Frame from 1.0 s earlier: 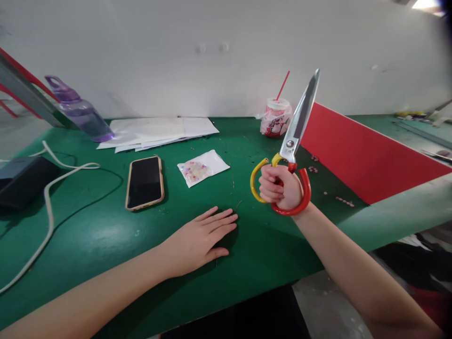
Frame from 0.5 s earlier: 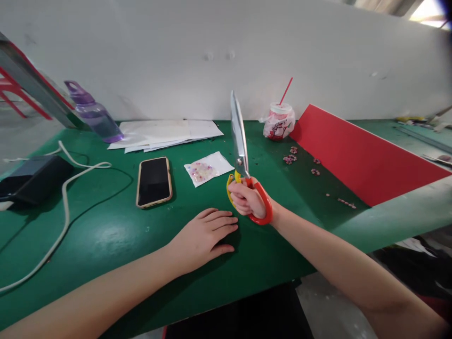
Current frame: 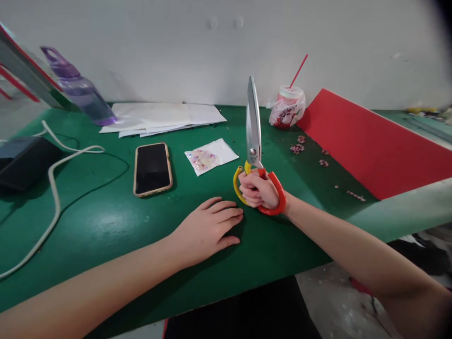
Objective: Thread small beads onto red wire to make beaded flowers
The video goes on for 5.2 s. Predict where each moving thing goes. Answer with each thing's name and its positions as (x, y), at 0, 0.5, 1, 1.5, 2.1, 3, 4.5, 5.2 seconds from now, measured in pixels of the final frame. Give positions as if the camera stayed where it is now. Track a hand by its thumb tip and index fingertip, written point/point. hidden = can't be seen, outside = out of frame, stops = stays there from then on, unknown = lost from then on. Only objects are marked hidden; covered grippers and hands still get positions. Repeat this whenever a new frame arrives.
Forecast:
scissors with red and yellow handles: (254, 156) (270, 145) (258, 143) (250, 154) (280, 144) (282, 150) (290, 138) (291, 138)
left hand: (241, 242)/(245, 220) (240, 242)/(245, 221) (240, 238)/(247, 218) (239, 237)/(247, 218) (240, 235)/(248, 218) (238, 235)/(246, 219) (247, 232)/(260, 208) (248, 234)/(259, 208)
right hand: (238, 180)/(255, 188) (253, 168)/(268, 177) (253, 175)/(251, 172) (237, 176)/(259, 192) (255, 170)/(274, 187) (264, 172)/(284, 186) (273, 153)/(289, 166) (270, 158)/(286, 171)

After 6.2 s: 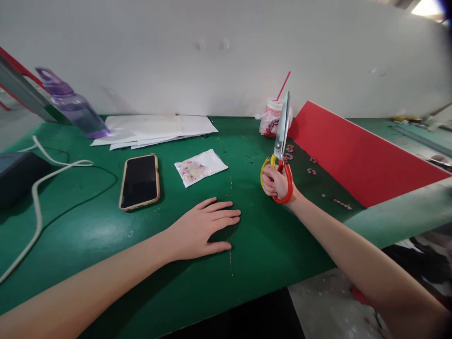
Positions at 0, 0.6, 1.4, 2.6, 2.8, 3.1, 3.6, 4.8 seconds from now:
scissors with red and yellow handles: (279, 151) (281, 160) (255, 155) (286, 148) (282, 144) (272, 147) (277, 145) (277, 153)
thin beading wire: (230, 250) (234, 252) (240, 259) (242, 208) (243, 203) (243, 203) (243, 203) hidden
left hand: (231, 249)/(243, 221) (232, 250)/(244, 221) (231, 259)/(247, 231) (236, 251)/(241, 228) (209, 250)/(229, 241) (223, 268)/(244, 246) (245, 270)/(261, 219) (237, 271)/(258, 233)
right hand: (263, 166)/(278, 180) (260, 171)/(267, 180) (240, 173)/(252, 186) (267, 161)/(273, 169) (264, 164)/(271, 170) (259, 169)/(262, 174) (263, 167)/(263, 163) (262, 167)/(274, 180)

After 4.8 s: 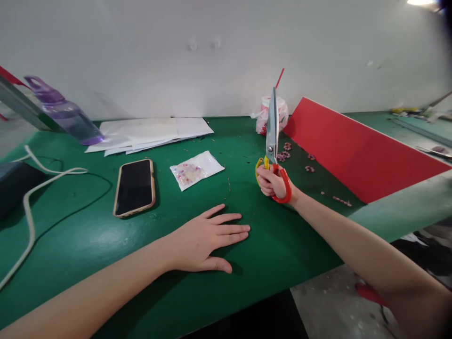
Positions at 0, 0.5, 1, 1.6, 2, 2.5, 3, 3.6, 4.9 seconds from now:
scissors with red and yellow handles: (271, 153) (261, 170) (266, 155) (257, 152) (259, 146) (248, 160) (275, 139) (249, 152) (259, 154)
left hand: (233, 277)/(254, 236) (233, 275)/(254, 236) (233, 277)/(254, 236) (233, 273)/(251, 231) (233, 272)/(252, 231) (234, 273)/(252, 232) (233, 272)/(252, 232) (232, 271)/(251, 233) (247, 229)/(252, 216)
right hand: (256, 167)/(270, 180) (249, 189)/(262, 199) (251, 173)/(262, 180) (256, 176)/(255, 165) (262, 162)/(258, 167) (241, 182)/(257, 194) (258, 160)/(268, 169) (240, 173)/(249, 178) (248, 179)/(261, 187)

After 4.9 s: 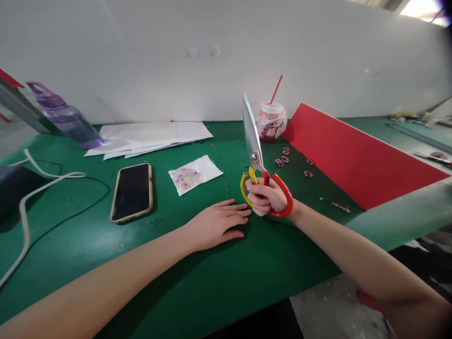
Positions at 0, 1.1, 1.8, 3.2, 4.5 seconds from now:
scissors with red and yellow handles: (256, 161) (276, 160) (250, 154) (235, 165) (235, 159)
thin beading wire: hidden (245, 239) (225, 239) hidden hidden
left hand: (245, 237)/(250, 223) (246, 240)/(247, 226) (229, 241)/(229, 226) (228, 240)/(230, 224) (228, 239)/(227, 225)
right hand: (246, 186)/(258, 194) (263, 180)/(274, 189) (235, 180)/(251, 194) (227, 189)/(240, 196) (232, 181)/(247, 185)

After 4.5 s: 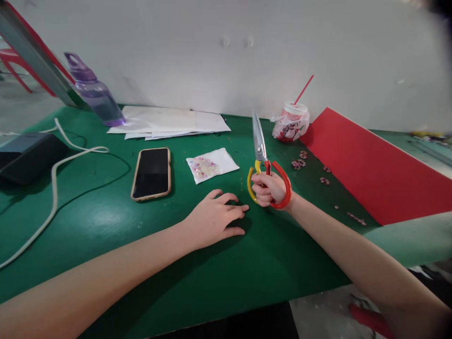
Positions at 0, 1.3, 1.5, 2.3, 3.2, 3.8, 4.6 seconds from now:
scissors with red and yellow handles: (261, 154) (284, 148) (270, 152) (263, 153) (265, 152) (262, 154) (302, 135)
right hand: (255, 176)/(269, 182) (267, 168)/(281, 176) (263, 172)/(268, 172) (277, 169)/(258, 181) (273, 164)/(264, 173) (272, 166)/(259, 179) (304, 153)/(286, 163)

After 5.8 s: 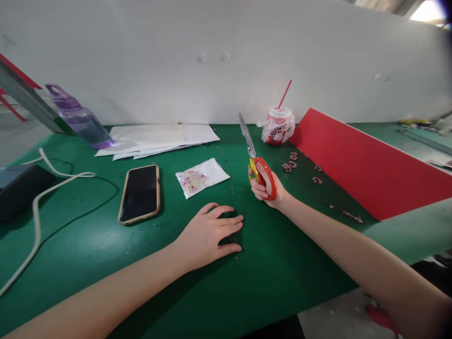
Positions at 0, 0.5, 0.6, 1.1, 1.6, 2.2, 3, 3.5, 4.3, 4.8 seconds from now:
scissors with red and yellow handles: (253, 154) (284, 141) (274, 146) (246, 157) (273, 141) (236, 161) (300, 134) (233, 168) (255, 151) (296, 133)
right hand: (256, 167)/(252, 175) (289, 150)/(274, 165) (280, 156)/(267, 172) (252, 171)/(248, 179) (276, 155)/(262, 168) (246, 175)/(239, 185) (300, 147)/(283, 156) (243, 182)/(238, 193) (260, 162)/(257, 170) (287, 148)/(281, 157)

